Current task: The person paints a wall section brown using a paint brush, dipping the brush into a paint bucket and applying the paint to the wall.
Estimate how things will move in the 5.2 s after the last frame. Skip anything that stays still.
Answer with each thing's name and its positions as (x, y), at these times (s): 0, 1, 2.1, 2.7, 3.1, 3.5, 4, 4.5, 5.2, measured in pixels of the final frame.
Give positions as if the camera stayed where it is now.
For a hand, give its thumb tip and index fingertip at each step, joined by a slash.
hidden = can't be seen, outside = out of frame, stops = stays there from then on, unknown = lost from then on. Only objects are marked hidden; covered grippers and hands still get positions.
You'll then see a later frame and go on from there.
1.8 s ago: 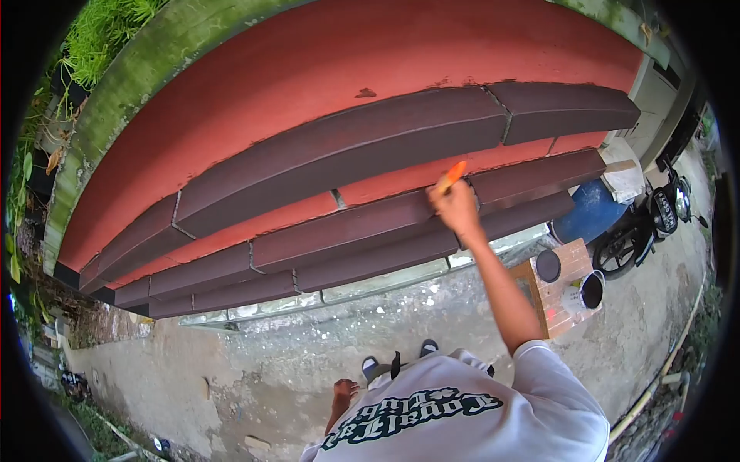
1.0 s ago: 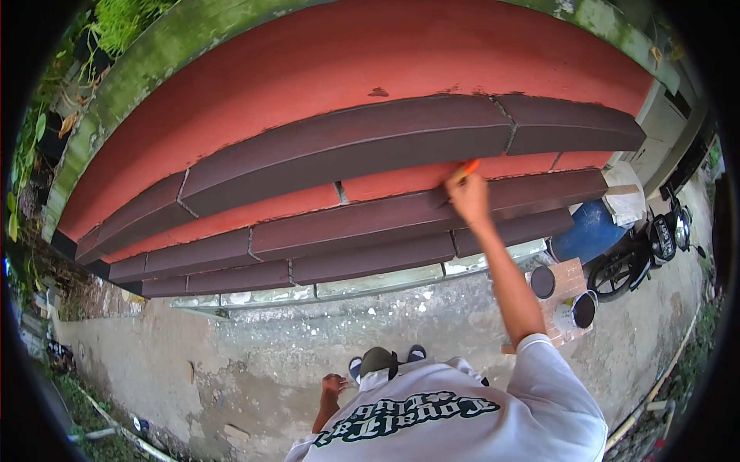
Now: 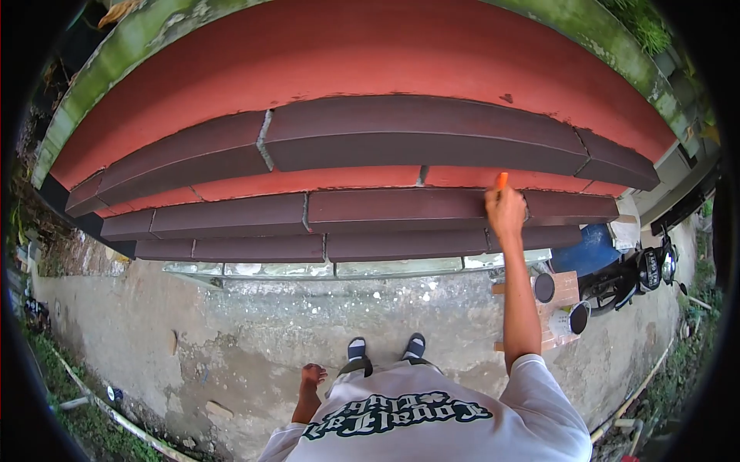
paint brush with orange handle: (497, 192) (367, 205) (350, 203) (408, 186) (313, 193) (444, 185) (362, 189) (491, 184) (329, 191)
left hand: (318, 365)/(321, 365) (292, 359)/(295, 359) (286, 361)/(289, 361) (285, 367)/(288, 367) (292, 375)/(296, 374) (299, 368)/(303, 368) (320, 361)/(324, 360) (341, 385)/(345, 384) (309, 346)/(313, 347)
right hand: (489, 192)/(495, 193) (355, 200)/(366, 206) (338, 200)/(348, 202) (398, 187)/(409, 188) (304, 189)/(314, 190) (430, 180)/(440, 181) (352, 187)/(358, 190) (480, 180)/(485, 182) (317, 188)/(323, 185)

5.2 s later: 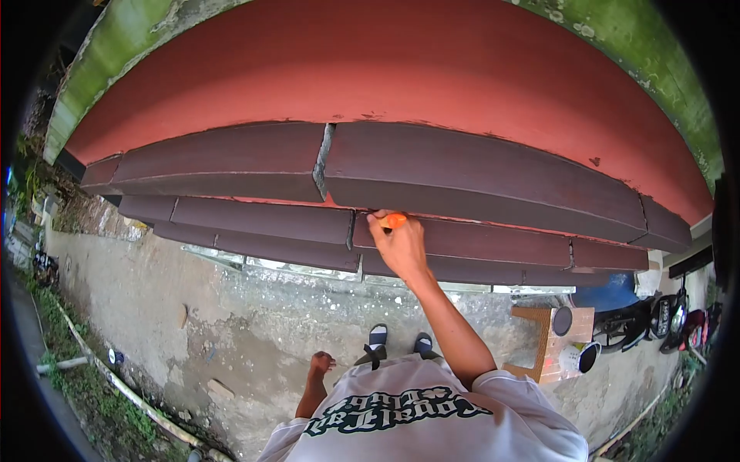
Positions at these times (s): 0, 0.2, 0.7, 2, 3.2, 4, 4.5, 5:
paint brush with orange handle: (385, 223) (420, 223) (496, 242) (500, 243) (584, 249) (590, 245) (551, 239) (508, 227)
left hand: (328, 354)/(332, 356) (328, 357)/(332, 358) (334, 335)/(338, 337) (359, 336)/(362, 336) (362, 328)/(364, 329) (379, 350)/(379, 350) (367, 368)/(370, 370) (344, 371)/(346, 371)
right hand: (373, 219)/(378, 214) (410, 216)/(417, 218) (493, 241)/(500, 233) (490, 237)/(491, 238) (576, 241)/(578, 246) (581, 244)/(588, 240) (544, 236)/(543, 236) (509, 229)/(515, 223)

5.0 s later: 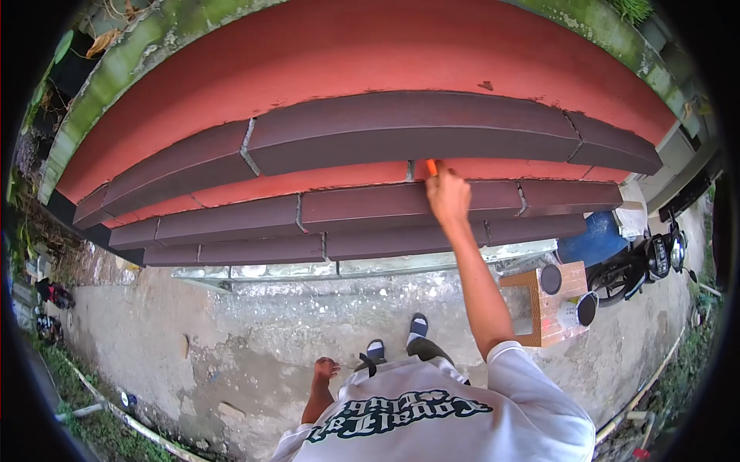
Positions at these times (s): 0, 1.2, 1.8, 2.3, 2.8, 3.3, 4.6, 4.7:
paint brush with orange handle: (432, 174) (539, 181) (449, 192) (502, 178) (358, 193) (425, 196) (299, 192) (313, 189)
left hand: (330, 358)/(333, 359) (351, 355)/(352, 354) (360, 355)/(361, 354) (341, 372)/(345, 372) (321, 357)/(324, 358) (306, 353)/(309, 354) (294, 367)/(297, 367) (294, 370)/(298, 370)
right hand: (433, 175)/(439, 170) (534, 180)/(538, 183) (439, 192)/(440, 192) (502, 184)/(506, 175) (344, 192)/(353, 195) (423, 199)/(429, 193) (288, 191)/(298, 192) (302, 187)/(311, 187)

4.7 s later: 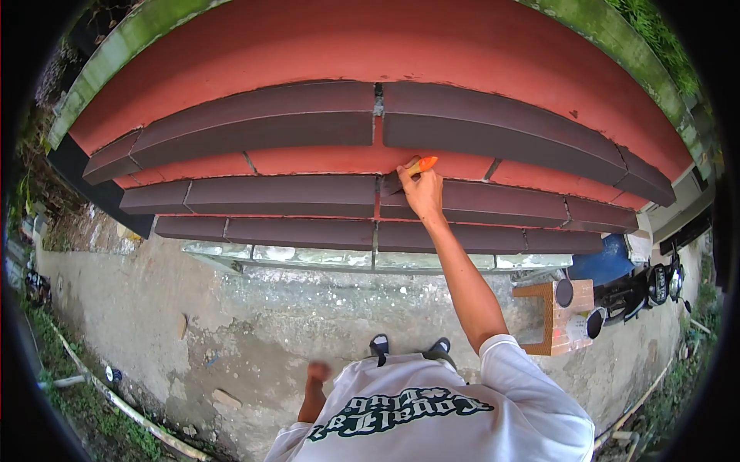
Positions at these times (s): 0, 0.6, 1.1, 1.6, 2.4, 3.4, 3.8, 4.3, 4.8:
paint brush with orange handle: (410, 171) (522, 179) (583, 193) (532, 180) (401, 165) (570, 198) (586, 205) (584, 311) (599, 361)
left hand: (323, 362)/(326, 362) (342, 350)/(345, 349) (365, 345)/(366, 344) (357, 350)/(360, 349) (326, 371)/(328, 370) (352, 352)/(352, 351) (349, 350)/(351, 348) (348, 353)/(350, 356) (402, 321)/(402, 319)
right hand: (401, 167)/(407, 169) (511, 176)/(513, 180) (575, 189)/(581, 195) (534, 185)/(537, 174) (391, 164)/(397, 171) (561, 196)/(561, 199) (581, 202)/(585, 205) (592, 305)/(587, 304) (607, 364)/(602, 357)

